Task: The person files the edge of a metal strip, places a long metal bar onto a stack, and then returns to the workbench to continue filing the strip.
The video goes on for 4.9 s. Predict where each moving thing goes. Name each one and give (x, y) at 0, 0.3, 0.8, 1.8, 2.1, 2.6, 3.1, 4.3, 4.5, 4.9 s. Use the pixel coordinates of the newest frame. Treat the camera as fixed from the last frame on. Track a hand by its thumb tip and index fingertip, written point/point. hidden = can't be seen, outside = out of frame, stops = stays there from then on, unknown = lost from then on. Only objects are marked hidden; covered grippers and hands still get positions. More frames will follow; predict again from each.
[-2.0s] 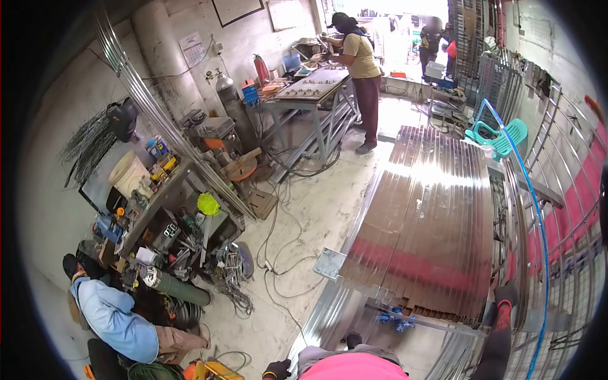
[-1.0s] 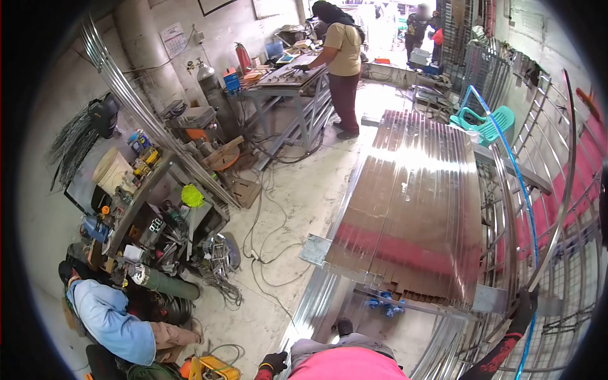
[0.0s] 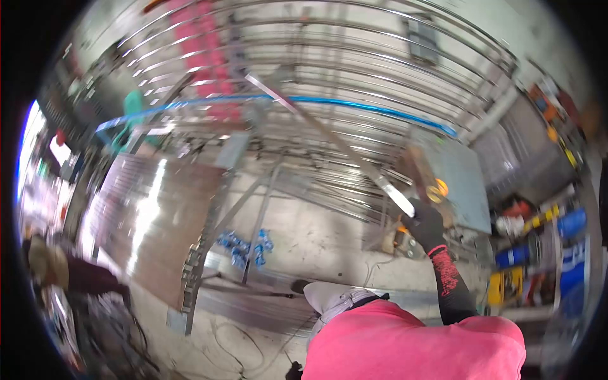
long square steel tube: (328, 135) (409, 166) (475, 199) (475, 185) (470, 192) (470, 192) (472, 189) (468, 194) stops
hand file with yellow-black handle: (290, 355) (301, 349) (320, 335) (365, 338) (368, 346) (383, 331) (454, 282) (461, 259) stops
left hand: (294, 358)/(301, 360) (301, 345)/(300, 348) (335, 338)/(330, 336) (374, 343)/(366, 345) (380, 352)/(374, 351) (391, 335)/(387, 333) (457, 286)/(456, 288) (464, 256)/(459, 257) stops
right hand: (405, 218)/(407, 202) (448, 254)/(451, 245) (484, 254)/(487, 250) (484, 194)/(487, 190) (488, 217)/(488, 212) (497, 260)/(498, 256) (472, 216)/(473, 205) (470, 217)/(471, 211) stops

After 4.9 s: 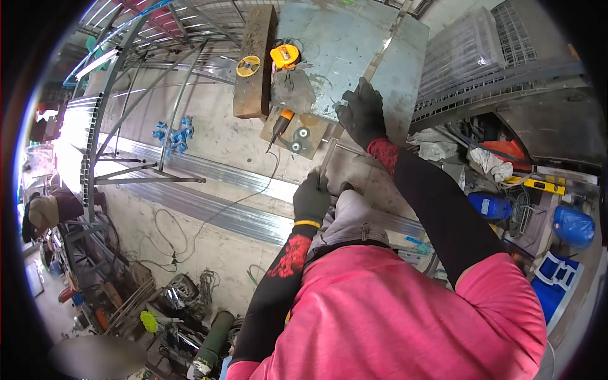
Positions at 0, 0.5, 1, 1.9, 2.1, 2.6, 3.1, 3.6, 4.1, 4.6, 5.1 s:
hand file with yellow-black handle: (320, 178) (318, 171) (322, 164) (321, 166) (322, 148) (335, 188) (331, 172) (342, 173) (342, 180) (332, 176) (341, 163)
left hand: (325, 175)/(318, 173) (324, 168)/(318, 166) (327, 162)/(321, 163) (327, 167)/(322, 167) (330, 151)/(321, 152) (333, 183)/(344, 182) (338, 172)/(329, 166) (345, 170)/(339, 172) (346, 179)/(339, 178) (337, 176)/(331, 177) (347, 158)/(340, 157)
right hand: (342, 108)/(347, 97) (341, 108)/(348, 100) (341, 108)/(347, 99) (342, 109)/(347, 100) (345, 108)/(349, 97) (349, 106)/(351, 98) (354, 117)/(353, 103) (353, 118)/(356, 108) (353, 118)/(354, 105) (355, 122)/(354, 108) (353, 116)/(352, 101)

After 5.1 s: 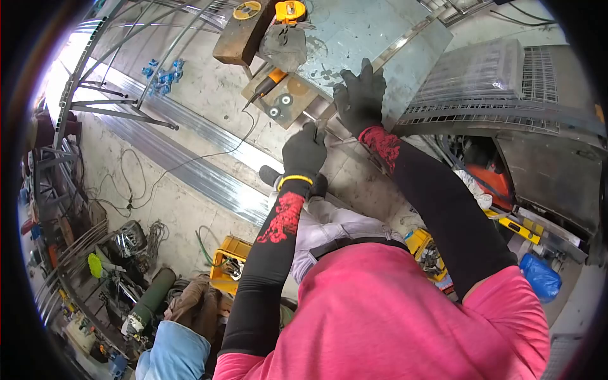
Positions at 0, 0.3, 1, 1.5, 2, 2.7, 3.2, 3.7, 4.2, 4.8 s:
long square steel tube: (380, 62) (379, 62) (379, 62) (381, 60) (384, 57) (373, 66) (369, 69) (359, 79) (350, 86) (355, 84)
hand file with yellow-black handle: (313, 135) (306, 141) (298, 145) (312, 137) (314, 138) (299, 140) (303, 145) (299, 152) (300, 165) (308, 156)
left hand: (321, 131)/(313, 129) (314, 137)/(307, 136) (302, 150)/(299, 150) (319, 134)/(312, 132) (318, 138)/(311, 137) (307, 135)/(299, 134) (313, 136)/(308, 137) (312, 139)/(305, 138) (303, 166)/(301, 162) (314, 150)/(311, 147)

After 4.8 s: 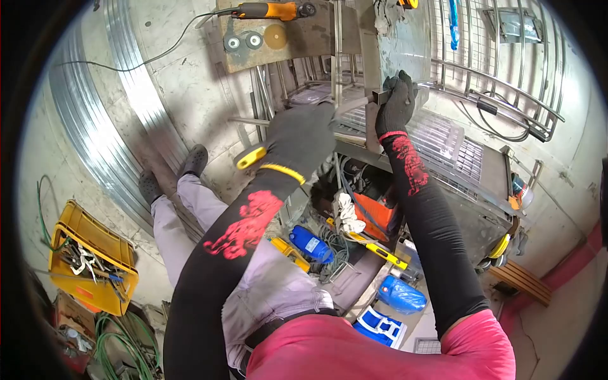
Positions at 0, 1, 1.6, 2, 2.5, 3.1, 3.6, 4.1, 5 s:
long square steel tube: (399, 92) (400, 92) (401, 93) (402, 92) (400, 92) (404, 91) (432, 87) (441, 116) (414, 104)
hand file with yellow-black handle: (309, 125) (314, 103) (320, 107) (328, 113) (319, 100) (321, 103) (331, 91) (339, 150) (344, 130)
left hand: (331, 124)/(322, 118) (343, 100)/(331, 99) (340, 107)/(327, 108) (349, 110)/(338, 109) (343, 99)/(329, 99) (347, 100)/(338, 97) (342, 95)/(326, 90) (337, 160)/(330, 156) (348, 136)/(344, 132)
right hand: (401, 83)/(396, 72) (401, 83)/(394, 76) (400, 83)/(395, 75) (399, 81)/(392, 74) (398, 84)/(393, 76) (406, 88)/(404, 76) (397, 86)/(402, 62) (394, 136)/(410, 123) (394, 101)/(403, 89)

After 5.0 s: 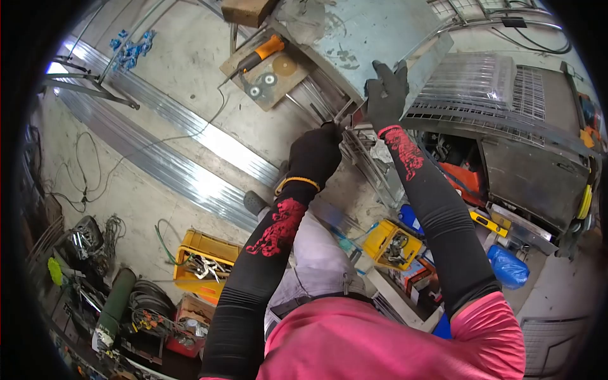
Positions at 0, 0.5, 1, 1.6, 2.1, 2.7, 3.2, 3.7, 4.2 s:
long square steel tube: (395, 72) (393, 72) (392, 76) (393, 76) (394, 76) (405, 76) (408, 76) (393, 63) (393, 65)
hand file with yellow-black handle: (331, 135) (324, 155) (328, 145) (327, 145) (325, 148) (308, 158) (318, 167) (334, 135) (339, 123)
left hand: (333, 139)/(333, 135) (328, 159)/(327, 156) (329, 148)/(330, 146) (327, 153)/(327, 152) (323, 158)/(324, 150) (307, 166)/(303, 159) (322, 174)/(323, 179) (338, 142)/(336, 147) (342, 130)/(335, 137)
right hand: (373, 82)/(376, 65) (374, 79)/(376, 62) (374, 80)/(376, 64) (375, 80)/(376, 64) (379, 80)/(379, 64) (389, 95)/(390, 74) (390, 101)/(390, 82) (366, 73)/(370, 58) (369, 73)/(369, 58)

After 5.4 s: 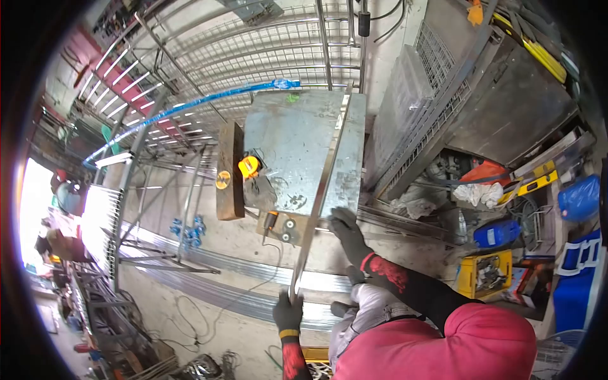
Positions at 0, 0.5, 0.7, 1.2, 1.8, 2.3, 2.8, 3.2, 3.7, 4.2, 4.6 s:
long square steel tube: (324, 180) (275, 220) (251, 240) (280, 239) (322, 308) (297, 234) (321, 180) (320, 191) (319, 197) (321, 187) (320, 184)
hand file with yellow-black handle: (290, 294) (226, 363) (225, 359) (202, 359) (204, 363) (244, 329) (284, 291) (308, 292) (312, 281) (302, 246) (289, 253)
left hand: (301, 297)/(290, 298) (236, 368)/(220, 364) (236, 358)/(230, 352) (212, 361)/(205, 349) (199, 366)/(203, 361) (250, 343)/(264, 347) (286, 292)/(289, 295) (312, 295)/(312, 295) (313, 278)/(312, 280) (308, 247)/(308, 249) (304, 253)/(304, 255)
right hand: (332, 221)/(330, 209) (272, 205)/(263, 206) (244, 230)/(239, 229) (279, 265)/(281, 261) (296, 330)/(284, 327) (296, 254)/(292, 252) (313, 205)/(317, 187) (312, 206)/(312, 189) stops

